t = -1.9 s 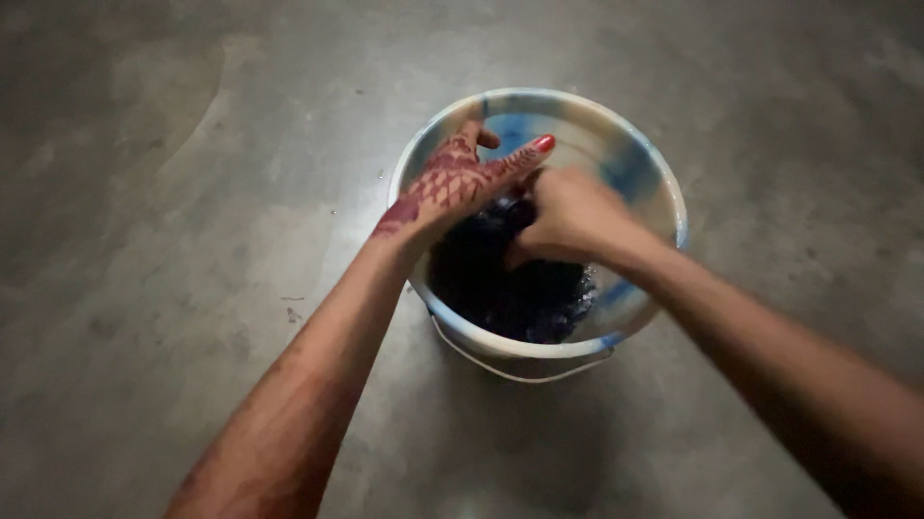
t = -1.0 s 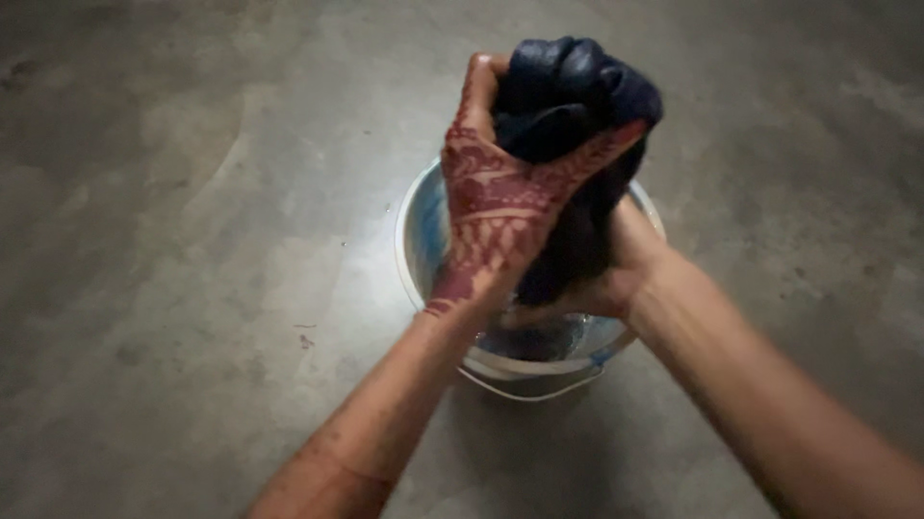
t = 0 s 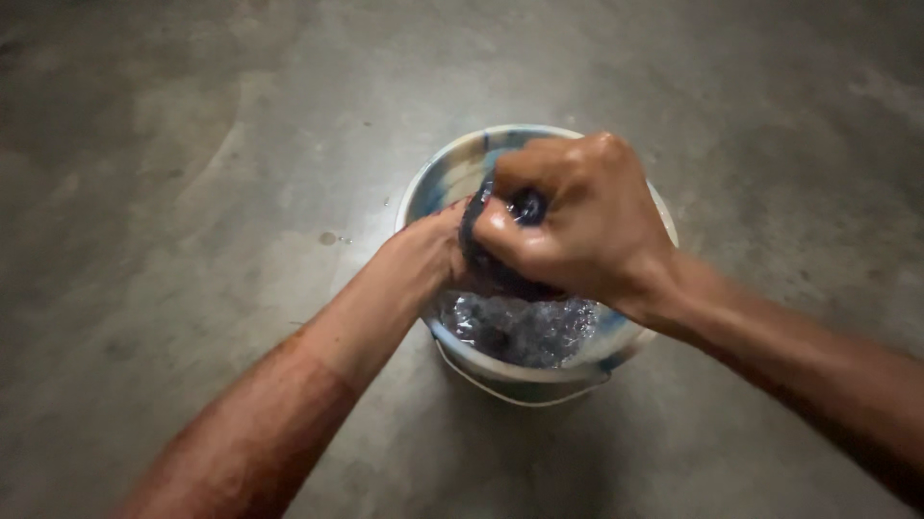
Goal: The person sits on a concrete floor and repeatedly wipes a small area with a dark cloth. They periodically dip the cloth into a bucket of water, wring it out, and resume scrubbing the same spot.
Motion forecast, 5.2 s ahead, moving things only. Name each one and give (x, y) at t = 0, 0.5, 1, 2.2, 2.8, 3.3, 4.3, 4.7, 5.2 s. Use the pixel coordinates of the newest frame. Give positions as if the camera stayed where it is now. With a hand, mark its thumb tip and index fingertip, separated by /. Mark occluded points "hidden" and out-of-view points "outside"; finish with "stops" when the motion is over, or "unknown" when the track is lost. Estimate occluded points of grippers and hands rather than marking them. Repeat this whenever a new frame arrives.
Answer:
dark navy cloth: (508, 245) (507, 257) (784, 153) outside outside outside outside outside outside
left hand: (518, 189)/(548, 199) (504, 242)/(517, 233) (738, 23)/(716, 43) outside outside outside/(916, 490) outside outside outside
right hand: (492, 204)/(510, 215) (475, 360)/(497, 337) outside/(836, 118) outside outside outside outside outside outside

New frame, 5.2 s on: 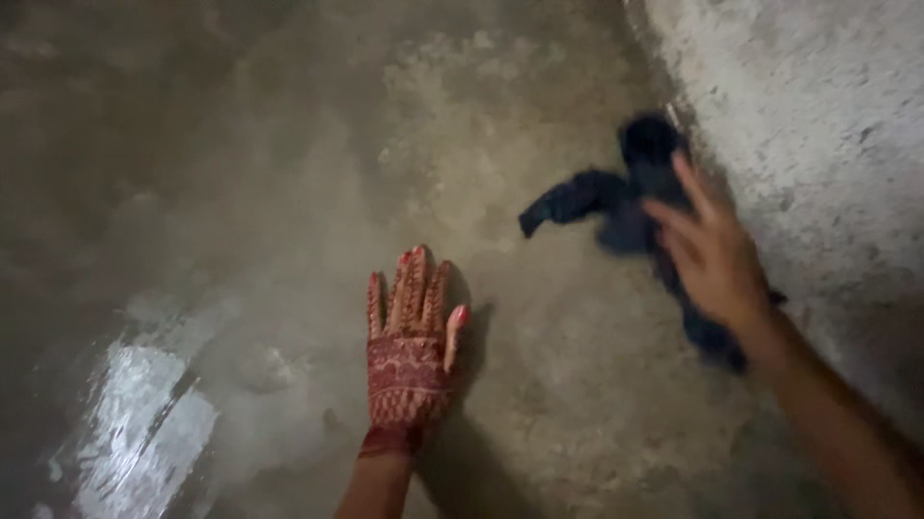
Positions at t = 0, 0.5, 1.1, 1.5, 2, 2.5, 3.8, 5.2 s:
dark navy cloth: (653, 223) (521, 300) (663, 224) (425, 342) (552, 161) (461, 361) hidden outside
left hand: (462, 308)/(438, 259) (431, 288)/(420, 244) (380, 316)/(363, 257) (272, 286)/(250, 244) (271, 313)/(247, 263) (238, 315)/(232, 271) outside outside
right hand: (669, 234)/(650, 205) (512, 338)/(494, 306) (652, 233)/(645, 203) (463, 365)/(431, 344) (505, 170)/(543, 138) (486, 377)/(477, 355) unknown

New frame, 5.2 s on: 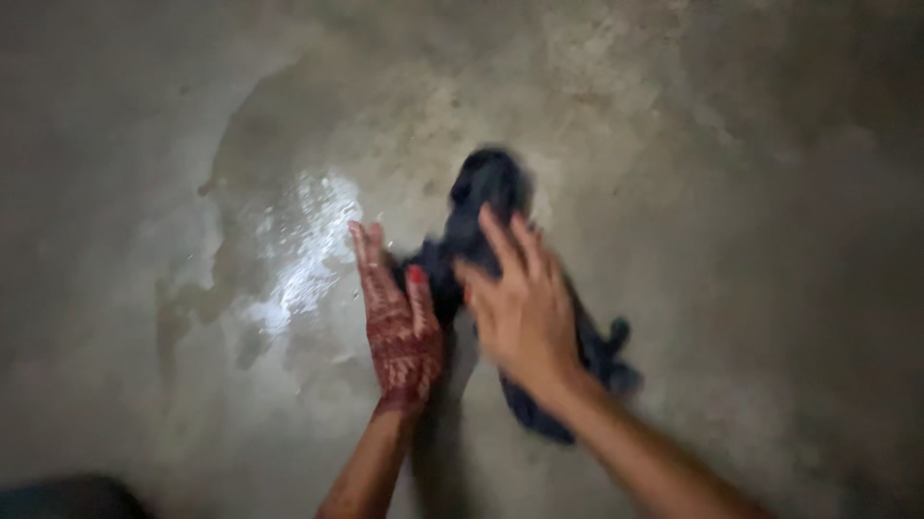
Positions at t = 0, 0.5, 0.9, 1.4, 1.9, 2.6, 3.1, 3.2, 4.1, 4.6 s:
dark navy cloth: (491, 274) (777, 237) (420, 235) (734, 314) (593, 217) (909, 191) (648, 259) (590, 299) hidden outside
left hand: (423, 272)/(375, 227) (402, 279)/(336, 234) (336, 286)/(283, 254) (475, 261)/(434, 219) (476, 265)/(451, 229) (577, 263)/(545, 212) (561, 259)/(545, 216) (543, 257)/(532, 218) unknown
right hand: (481, 294)/(473, 265) (750, 244)/(754, 211) (413, 250)/(396, 228) (756, 344)/(737, 312) (575, 239)/(574, 215) (905, 201)/(917, 174) (647, 257)/(646, 217) (607, 292)/(600, 246) unknown

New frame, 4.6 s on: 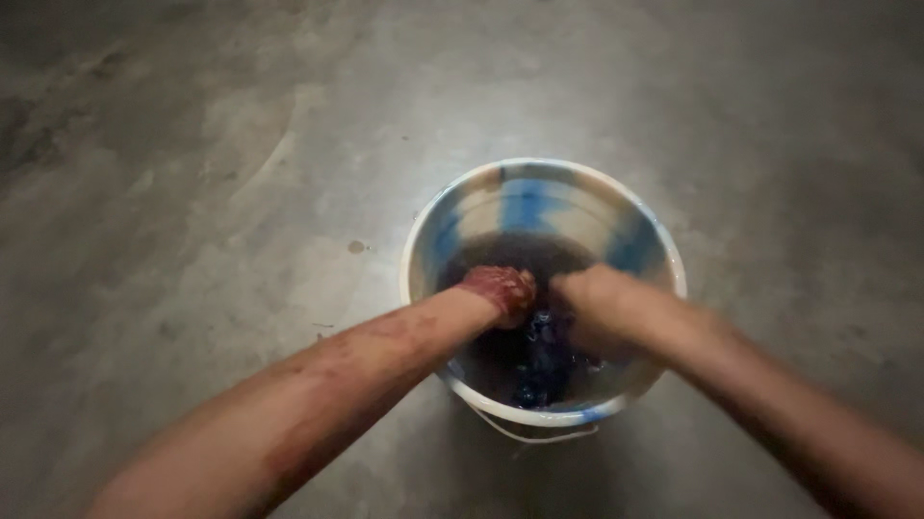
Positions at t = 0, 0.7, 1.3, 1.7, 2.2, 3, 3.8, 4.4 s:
dark navy cloth: (537, 346) (530, 335) (520, 315) (507, 323) (539, 176) (524, 234) (544, 264) (566, 268)
left hand: (520, 302)/(518, 298) (497, 330)/(498, 313) (496, 292)/(505, 253) (497, 260)/(499, 249) (496, 105)/(497, 101) (449, 160)/(463, 161) (544, 178)/(532, 148) (538, 211)/(544, 215)
right hand: (567, 327)/(564, 307) (552, 302)/(542, 283) (556, 267)/(541, 256) (545, 278)/(549, 229) (515, 263)/(529, 230) (559, 266)/(555, 241) (554, 214)/(523, 237) (570, 201)/(535, 219)

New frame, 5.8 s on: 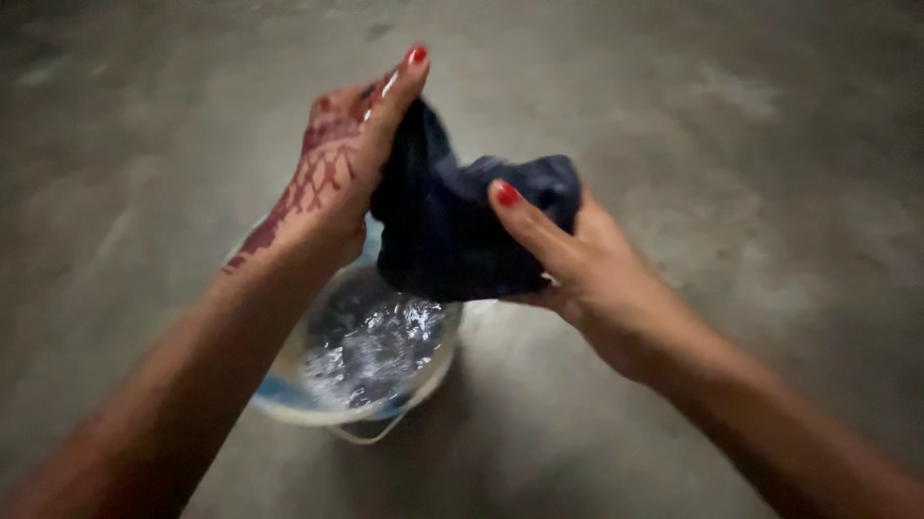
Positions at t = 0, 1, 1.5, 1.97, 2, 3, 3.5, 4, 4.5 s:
dark navy cloth: (469, 223) outside outside outside outside outside outside outside outside
left hand: (424, 91)/(421, 115) outside (922, 257)/outside (807, 376)/(787, 319) (805, 376)/(787, 321) outside outside outside outside
right hand: (519, 187)/(509, 190) outside outside outside outside outside outside outside outside

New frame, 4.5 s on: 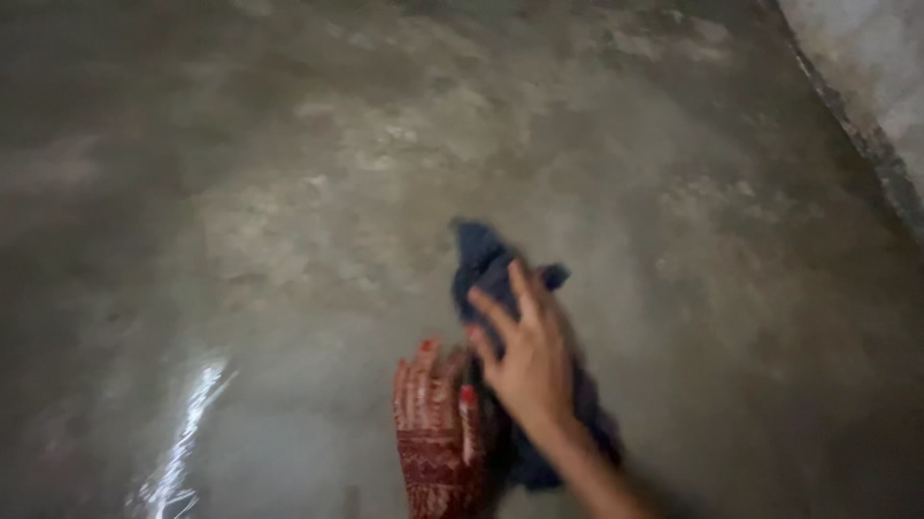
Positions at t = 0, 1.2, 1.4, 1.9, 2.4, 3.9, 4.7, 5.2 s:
dark navy cloth: (520, 346) (509, 355) (602, 415) (555, 292) (544, 427) (272, 332) (337, 313) (329, 495)
left hand: (461, 385)/(449, 350) (451, 370)/(436, 318) (399, 380)/(388, 329) (390, 379)/(369, 328) (311, 400)/(296, 349) (108, 461)/(80, 424) (93, 466)/(40, 430) (102, 459)/(61, 421)
right hand: (480, 327)/(484, 289) (478, 351)/(478, 306) (591, 404)/(586, 362) (524, 268)/(535, 234) (528, 411)/(508, 383) (220, 331)/(198, 304) (293, 299)/(277, 275) outside/(272, 518)

